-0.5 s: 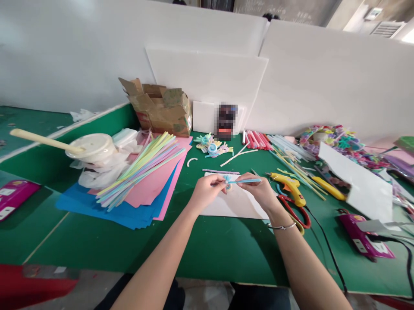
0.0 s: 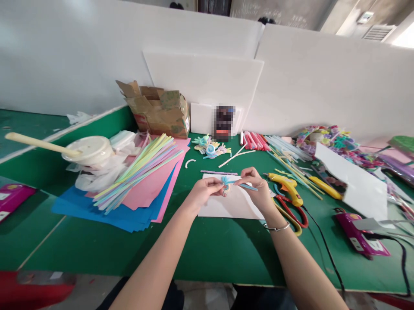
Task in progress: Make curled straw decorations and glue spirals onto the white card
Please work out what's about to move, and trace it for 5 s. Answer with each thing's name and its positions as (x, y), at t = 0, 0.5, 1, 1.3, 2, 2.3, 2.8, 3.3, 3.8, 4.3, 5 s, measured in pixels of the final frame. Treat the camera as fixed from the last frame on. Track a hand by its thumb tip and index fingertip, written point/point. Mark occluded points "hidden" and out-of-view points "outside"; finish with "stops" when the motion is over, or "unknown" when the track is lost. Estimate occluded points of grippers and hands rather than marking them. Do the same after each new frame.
light blue straw strip: (235, 183) (233, 177) (233, 177) (233, 178) (234, 179) (231, 182) (232, 179) (232, 181) (228, 193) (232, 181) (232, 182)
left hand: (226, 185)/(224, 190) (224, 184)/(225, 187) (223, 183)/(226, 185) (225, 186)/(228, 182) (231, 183)/(230, 188) (229, 185)/(228, 190) (225, 184)/(225, 181) (229, 184)/(224, 191) (234, 192)/(230, 196) (223, 187)/(226, 182) (228, 186)/(225, 191)
right hand: (236, 183)/(234, 184) (237, 179)/(231, 181) (238, 175)/(234, 180) (240, 175)/(235, 174) (240, 178)/(238, 177) (238, 180)/(237, 178) (234, 179)/(232, 178) (235, 182)/(234, 181) (237, 184)/(238, 184) (234, 181)/(235, 180) (235, 182)/(236, 181)

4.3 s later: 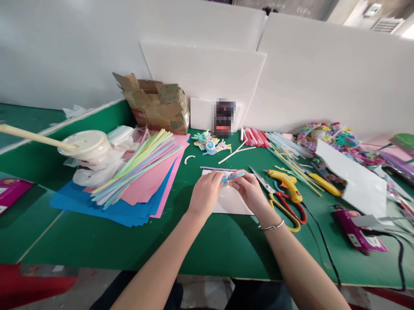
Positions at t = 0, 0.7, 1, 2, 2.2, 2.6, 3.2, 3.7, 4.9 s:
light blue straw strip: (231, 177) (231, 178) (224, 187) (229, 180) (222, 188) (226, 180) (229, 178) stops
left hand: (222, 183)/(226, 178) (227, 182)/(225, 187) (229, 184)/(225, 191) (224, 183)/(225, 190) (224, 186)/(225, 189) (224, 187)/(224, 179) (222, 183)/(222, 186) (225, 183)/(227, 190) (225, 184)/(228, 182)

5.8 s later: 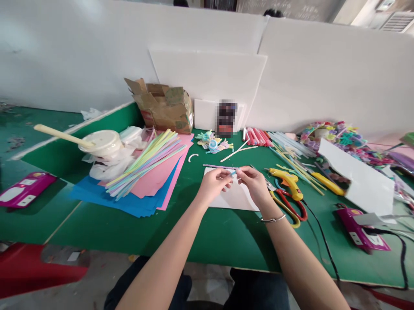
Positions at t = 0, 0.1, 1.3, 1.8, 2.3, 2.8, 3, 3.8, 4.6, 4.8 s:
light blue straw strip: (233, 175) (231, 174) (225, 177) (222, 181) (227, 177) (227, 177) (223, 181) (228, 176) (213, 191) (214, 190)
left hand: (231, 176)/(231, 177) (229, 178)/(230, 175) (222, 177)/(225, 180) (220, 183)/(222, 187) (222, 180)/(226, 181) (222, 178)/(225, 184) (225, 181)/(225, 186) (221, 181)/(224, 182) (225, 185)/(223, 190) (226, 183)/(225, 188)
right hand: (236, 171)/(236, 174) (236, 171)/(236, 173) (228, 175)/(230, 181) (224, 181)/(226, 183) (231, 174)/(235, 182) (230, 175)/(232, 179) (229, 178)/(231, 181) (229, 174)/(233, 182) (229, 181)/(230, 186) (230, 180)/(231, 185)

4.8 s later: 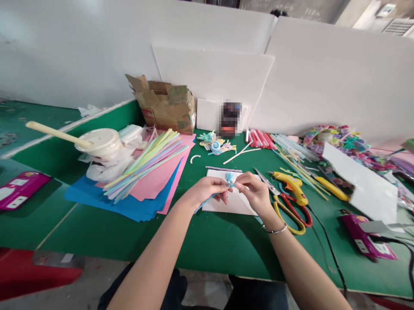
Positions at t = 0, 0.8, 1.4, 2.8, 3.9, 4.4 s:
light blue straw strip: (219, 194) (232, 181) (232, 180) (235, 178) (235, 174) (237, 173)
left hand: (231, 187)/(230, 192) (227, 182)/(230, 189) (231, 183)/(232, 189) (227, 184)/(229, 192) (224, 175)/(225, 184) (222, 174)/(220, 182)
right hand: (236, 184)/(237, 189) (235, 179)/(236, 185) (239, 178)/(240, 184) (246, 171)/(247, 178) (248, 170)/(249, 178) (254, 167)/(256, 174)

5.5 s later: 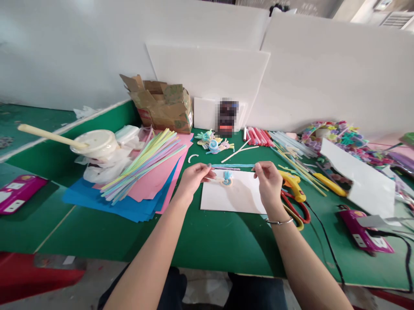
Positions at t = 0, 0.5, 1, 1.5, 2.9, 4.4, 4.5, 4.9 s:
light blue straw strip: (233, 166) (229, 170) (239, 172) (239, 172) (226, 191) (220, 196) (223, 198) (223, 198)
light purple straw strip: (223, 169) (223, 169) (223, 169) (223, 169) (223, 169) (216, 160) (213, 155) (228, 160)
left hand: (213, 164)/(211, 172) (218, 171)/(222, 172) (224, 177)/(228, 178) (223, 177)/(226, 182) (204, 186)/(206, 193) (199, 169)/(201, 168) (198, 165)/(200, 165) (207, 173)/(209, 172)
right hand: (256, 163)/(255, 169) (243, 168)/(234, 173) (243, 167)/(236, 172) (246, 165)/(238, 172) (237, 184)/(242, 189) (231, 195)/(229, 196) (231, 210)/(231, 199) (231, 213)/(230, 200)

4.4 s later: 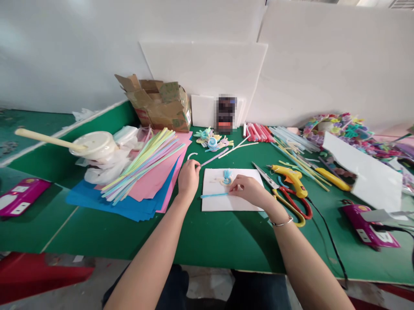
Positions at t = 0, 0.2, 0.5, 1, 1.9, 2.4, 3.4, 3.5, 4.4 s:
light purple straw strip: (214, 158) (211, 153) (226, 158) (225, 174) (225, 153) (247, 164) (239, 171) (237, 172) (231, 178)
white card with blue spiral: (233, 189) (233, 189) (233, 187) (233, 185) (222, 178) stops
left hand: (198, 167)/(200, 167) (198, 164)/(199, 164) (206, 171)/(208, 170) (206, 182)/(210, 181) (204, 169)/(204, 169) (216, 180)/(219, 181) (231, 176)/(230, 175) (230, 176)/(229, 176) (222, 194)/(220, 197)
right hand: (231, 193)/(229, 193) (231, 207)/(231, 196) (231, 211)/(230, 197) (244, 174)/(247, 171) (237, 169)/(231, 171) (244, 167)/(238, 172) (238, 170)/(234, 174) (237, 171)/(233, 175) (225, 186)/(224, 194)

